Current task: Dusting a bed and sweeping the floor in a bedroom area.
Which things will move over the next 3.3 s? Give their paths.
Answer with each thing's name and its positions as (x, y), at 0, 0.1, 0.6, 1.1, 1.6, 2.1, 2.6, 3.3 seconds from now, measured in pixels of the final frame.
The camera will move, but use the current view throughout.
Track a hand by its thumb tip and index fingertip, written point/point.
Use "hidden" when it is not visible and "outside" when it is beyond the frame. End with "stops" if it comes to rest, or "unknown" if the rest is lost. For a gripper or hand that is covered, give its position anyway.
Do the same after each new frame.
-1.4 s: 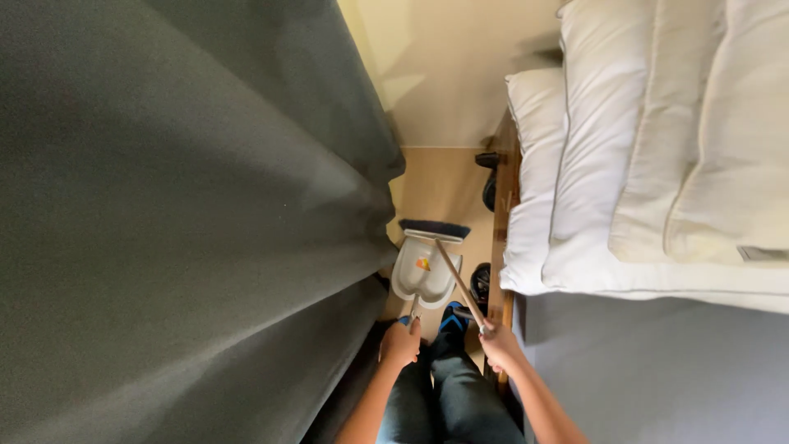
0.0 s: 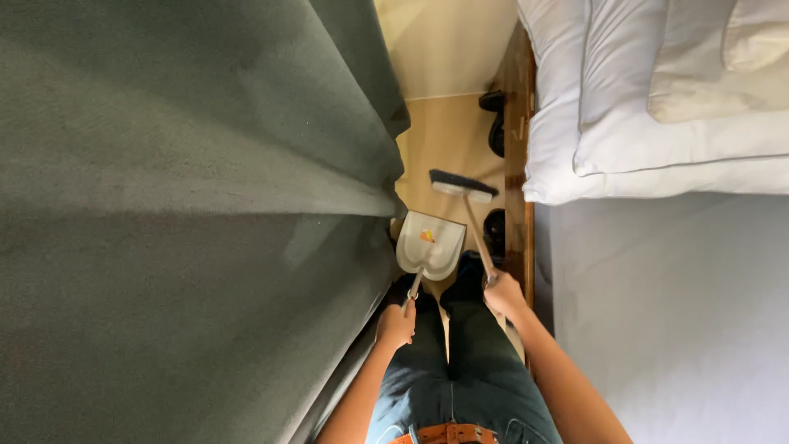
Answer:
broom with dark bristles: (466, 197) (453, 217) (451, 181) (430, 257) (435, 195) (432, 260) (471, 162) (479, 197)
gray long-handled dustpan: (428, 249) (428, 250) (427, 265) (425, 280) (420, 278) (422, 279) (434, 257) (462, 259)
left hand: (416, 299)/(411, 325) (419, 298)/(416, 324) (418, 303)/(423, 328) (418, 317)/(425, 341) (420, 322)/(427, 345) (419, 320)/(424, 344) (434, 307)/(436, 331) (456, 244)/(442, 225)
right hand: (491, 284)/(488, 271) (490, 300)/(486, 288) (522, 257)/(516, 250) (497, 315)/(495, 308) (515, 263)/(504, 259) (516, 308)/(506, 302) (507, 247)/(505, 232) (519, 283)/(517, 270)

